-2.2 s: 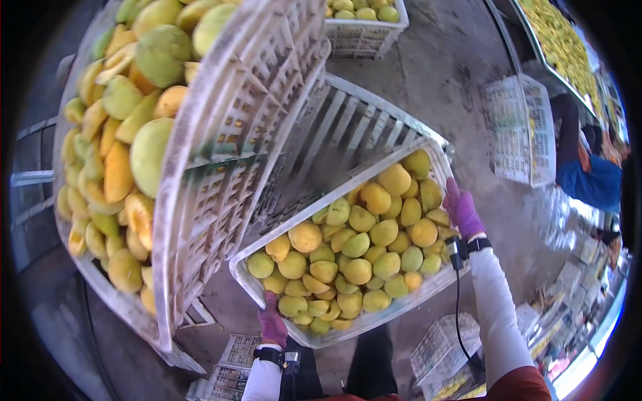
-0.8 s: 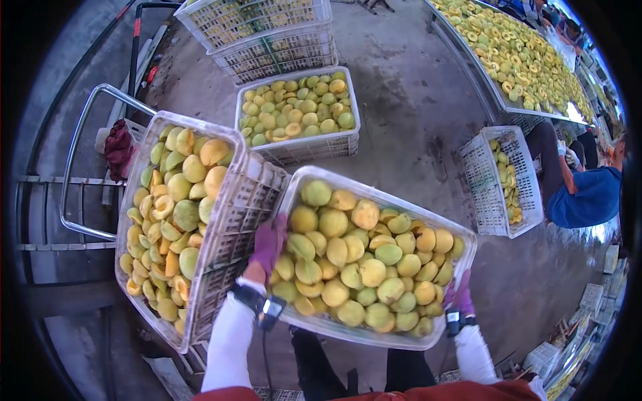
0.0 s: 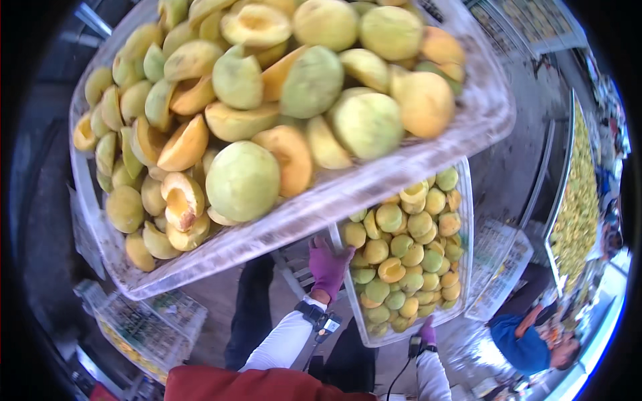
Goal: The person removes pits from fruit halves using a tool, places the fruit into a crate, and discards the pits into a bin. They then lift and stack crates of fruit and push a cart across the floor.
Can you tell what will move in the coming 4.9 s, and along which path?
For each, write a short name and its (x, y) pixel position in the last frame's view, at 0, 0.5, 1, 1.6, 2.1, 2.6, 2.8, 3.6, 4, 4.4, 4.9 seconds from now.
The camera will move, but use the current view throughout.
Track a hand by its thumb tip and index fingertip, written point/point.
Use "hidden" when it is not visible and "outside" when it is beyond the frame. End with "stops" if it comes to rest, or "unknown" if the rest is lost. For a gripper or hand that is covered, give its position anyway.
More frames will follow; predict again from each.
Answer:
white plastic crate of peach halves: (406, 251) (399, 240) (401, 234) (396, 232) (398, 243) stops
left hand: (350, 247)/(323, 234) (362, 312)/(351, 307) (376, 310)/(366, 301) (356, 312)/(354, 309) (195, 306)/(202, 302) (224, 351)/(226, 349) (235, 374)/(238, 368) (362, 374)/(350, 373) (368, 377)/(362, 369) outside/(322, 399) (254, 390)/(264, 386)
right hand: (439, 312)/(434, 310) (462, 235)/(464, 239) (462, 214)/(466, 212) (469, 210)/(474, 209) (418, 333)/(414, 337) (380, 364)/(379, 363) (373, 379)/(370, 377) (368, 382)/(364, 383) (421, 340)/(419, 342) (441, 307)/(444, 304) (326, 310)/(327, 304)

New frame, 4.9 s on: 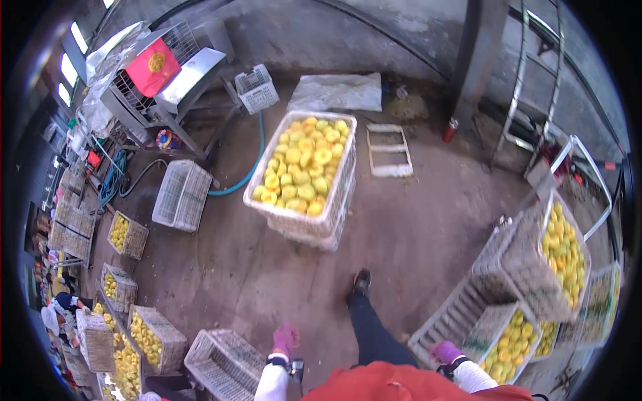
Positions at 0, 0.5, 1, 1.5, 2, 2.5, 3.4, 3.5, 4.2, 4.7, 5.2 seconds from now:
white plastic crate of peach halves: (303, 167) (303, 167) (315, 172) (323, 178) (363, 182) (380, 181) (362, 235) (363, 243) (388, 273) (398, 275) (367, 294)
left hand: (285, 320)/(296, 331) (275, 238)/(284, 241) (274, 230)/(284, 236) (258, 219)/(271, 223) (288, 147)/(294, 160) (351, 96)/(348, 109) (448, 168)/(432, 168) (455, 180)/(439, 180) (473, 220)/(454, 216) (470, 204)/(461, 202) (415, 182)/(406, 194)
right hand: (430, 355)/(431, 354) (349, 131)/(353, 130) (319, 120)/(327, 127) (345, 116)/(349, 124) (425, 170)/(420, 180) (422, 247)/(409, 248) (266, 315)/(270, 291) (265, 317)/(268, 295) (327, 357)/(320, 341) (338, 354)/(334, 357) (316, 375)/(310, 363)

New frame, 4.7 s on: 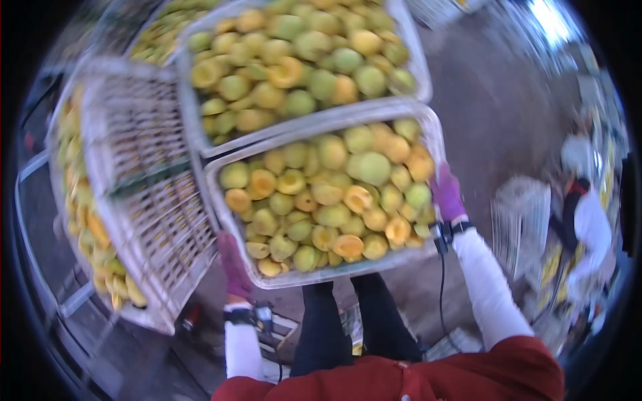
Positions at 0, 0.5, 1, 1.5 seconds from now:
white plastic crate of peach halves: (326, 195) (363, 190) (349, 187) (355, 163)
left hand: (224, 243)/(229, 240) (265, 282)/(274, 267) (250, 275)/(262, 256) (276, 326)/(281, 313)
right hand: (435, 176)/(437, 172) (463, 169)/(456, 178) (452, 163)/(442, 177) (461, 187)/(456, 170)

